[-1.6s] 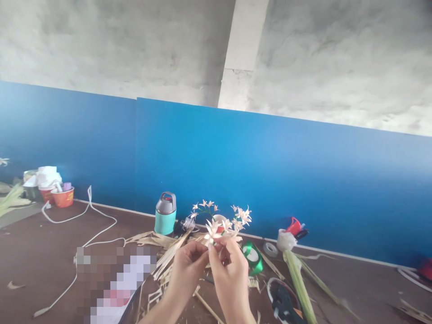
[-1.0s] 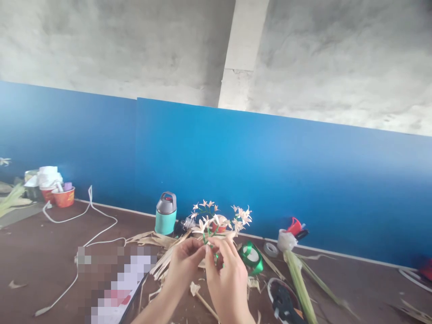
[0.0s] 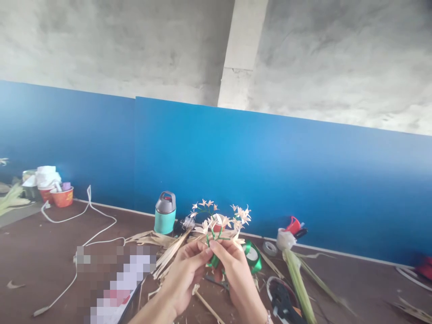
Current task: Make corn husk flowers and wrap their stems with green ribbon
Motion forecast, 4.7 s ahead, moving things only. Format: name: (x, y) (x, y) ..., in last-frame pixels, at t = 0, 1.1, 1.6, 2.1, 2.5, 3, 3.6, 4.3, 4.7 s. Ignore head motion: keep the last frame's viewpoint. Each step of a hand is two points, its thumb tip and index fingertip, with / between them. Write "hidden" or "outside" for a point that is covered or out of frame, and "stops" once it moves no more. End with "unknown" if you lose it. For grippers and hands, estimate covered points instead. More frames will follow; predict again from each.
corn husk flower sprig with green stem: (215, 233) (216, 235) (204, 228) (202, 226) (212, 233) (220, 235) (218, 232) (217, 236) (215, 236)
green satin ribbon strip: (213, 261) (217, 264) (205, 264) (204, 263) (206, 268) (215, 266) hidden hidden hidden
left hand: (218, 247)/(209, 259) (217, 249)/(214, 263) (210, 242)/(201, 252) (205, 244)/(196, 253) (212, 248)/(208, 256) (211, 252)/(211, 258) (211, 249)/(207, 255) (211, 245)/(203, 256) (212, 247)/(201, 256)
right hand: (210, 239)/(207, 248) (206, 244)/(206, 250) (207, 244)/(208, 248) (205, 250)/(202, 251) (209, 247)/(207, 247) (213, 240)/(213, 255) (209, 241)/(209, 245) (206, 244)/(204, 251) (207, 246)/(204, 250)

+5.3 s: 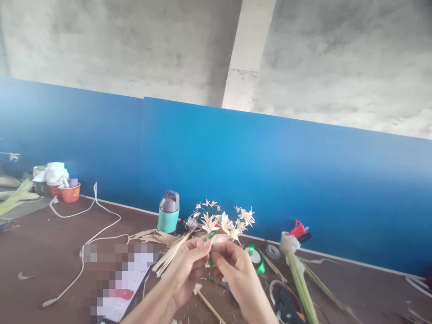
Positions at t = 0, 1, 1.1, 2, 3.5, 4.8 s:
corn husk flower sprig with green stem: (215, 231) (224, 242) (223, 242) (213, 229) (225, 233) (232, 243)
green satin ribbon strip: (211, 261) (222, 276) (221, 274) (220, 271) (225, 279) (224, 280)
left hand: (211, 241)/(198, 256) (219, 257)/(208, 264) (213, 255)/(207, 265) (214, 246)/(209, 258) (218, 253)/(213, 262) (217, 261)/(209, 261)
right hand: (209, 250)/(209, 257) (213, 245)/(211, 247) (213, 243)/(211, 246) (212, 252)/(214, 261) (219, 246)/(217, 252) (222, 259)/(217, 256)

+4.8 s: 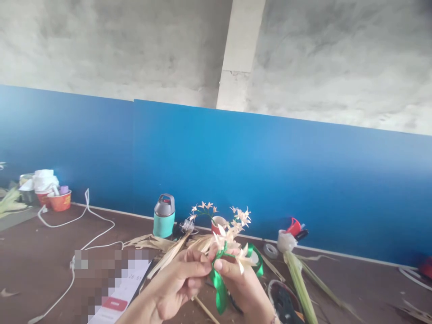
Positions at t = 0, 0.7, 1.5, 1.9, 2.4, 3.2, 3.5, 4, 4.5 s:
corn husk flower sprig with green stem: (226, 246) (217, 236) (207, 228) (223, 239) (221, 240) (220, 240) (222, 244) (220, 241) (214, 232)
green satin ribbon strip: (219, 284) (217, 279) (218, 270) (220, 281) (223, 281) (223, 279) (223, 284) (221, 282) (218, 283)
left hand: (212, 265)/(204, 265) (198, 257)/(203, 268) (211, 254)/(204, 263) (214, 267)/(208, 271) (205, 261)/(207, 272) (211, 261)/(204, 269) (211, 268)/(203, 277) (202, 259)/(206, 270) (203, 254)/(205, 268)
right hand: (216, 262)/(211, 259) (208, 251)/(210, 255) (216, 256)/(213, 254) (216, 262)/(211, 262) (209, 252)/(212, 256) (214, 252)/(209, 251) (209, 256)/(209, 258) (206, 247)/(208, 255) (208, 256)/(214, 267)

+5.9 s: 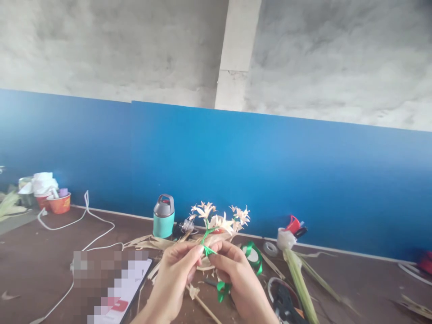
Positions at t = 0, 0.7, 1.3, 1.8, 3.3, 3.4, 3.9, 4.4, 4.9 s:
corn husk flower sprig with green stem: (209, 228) (220, 236) (217, 240) (216, 235) (215, 231) (214, 230) (214, 233) (215, 236) (215, 238)
green satin ribbon strip: (221, 285) (215, 275) (214, 279) (215, 279) (223, 290) (223, 290) (220, 292) (216, 277) (217, 277)
left hand: (202, 245)/(202, 260) (207, 251)/(204, 262) (203, 269)/(200, 279) unknown
right hand: (208, 256)/(212, 259) (210, 253)/(206, 244) (207, 256)/(205, 253) (204, 249)/(203, 251) (206, 249)/(207, 260) (205, 250)/(207, 263) (202, 251)/(210, 266) (207, 252)/(205, 253) (204, 252)/(208, 265)

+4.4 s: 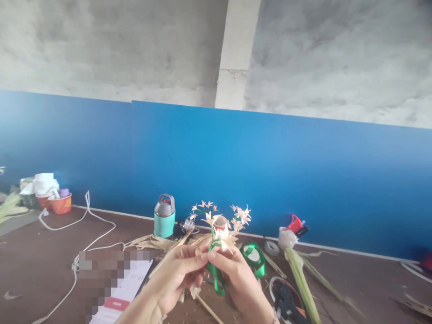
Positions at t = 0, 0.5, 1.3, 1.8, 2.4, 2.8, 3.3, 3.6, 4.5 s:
green satin ribbon strip: (217, 277) (218, 277) (221, 282) (219, 280) (209, 253) (209, 252) (222, 267) (211, 254) (213, 250)
left hand: (212, 252)/(207, 265) (206, 259)/(204, 271) (212, 260)/(210, 272) (204, 252)/(207, 264) (198, 252)/(200, 264) (199, 255)/(204, 267) (200, 253)/(205, 263) (199, 249)/(202, 262) (199, 246)/(203, 255)
right hand: (208, 251)/(206, 253) (206, 251)/(210, 264) (211, 252)/(218, 262) (212, 244)/(212, 247) (212, 245)/(209, 248) (213, 246)/(212, 248) (214, 248)/(208, 245) (216, 241)/(213, 237) (223, 243)/(218, 243)

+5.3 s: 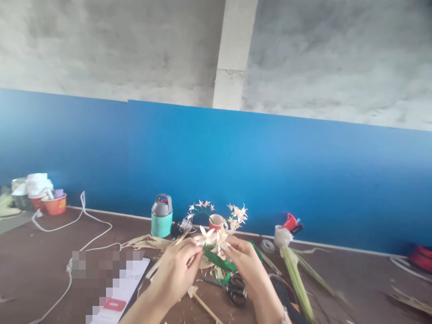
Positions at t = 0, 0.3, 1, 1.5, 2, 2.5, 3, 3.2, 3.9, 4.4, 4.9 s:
corn husk flower sprig with green stem: (211, 240) (208, 239) (209, 235) (209, 233) (207, 235) (209, 240) (208, 239) (206, 235) (205, 232) (205, 233) (209, 236)
green satin ribbon strip: (219, 261) (217, 259) (215, 256) (218, 258) (211, 250) (216, 258) (214, 258) (209, 254) (209, 250) (209, 252) (215, 257)
left hand: (197, 250)/(204, 257) (200, 249)/(201, 266) (205, 248)/(204, 262) (205, 247)/(203, 260) (202, 247)/(202, 259) (207, 254)/(210, 265) (208, 252)/(207, 266) (204, 248)/(202, 260) (205, 244)/(202, 257) (204, 245)/(203, 257) (206, 250)/(205, 262)
right hand: (218, 240)/(213, 246) (216, 241)/(215, 241) (215, 238)/(215, 238) (222, 234)/(218, 231) (222, 236)/(220, 239) (217, 237)/(218, 238) (219, 237)/(217, 238) (215, 241)/(212, 237) (218, 242)/(213, 241) (223, 244)/(216, 242) (214, 238)/(215, 249)

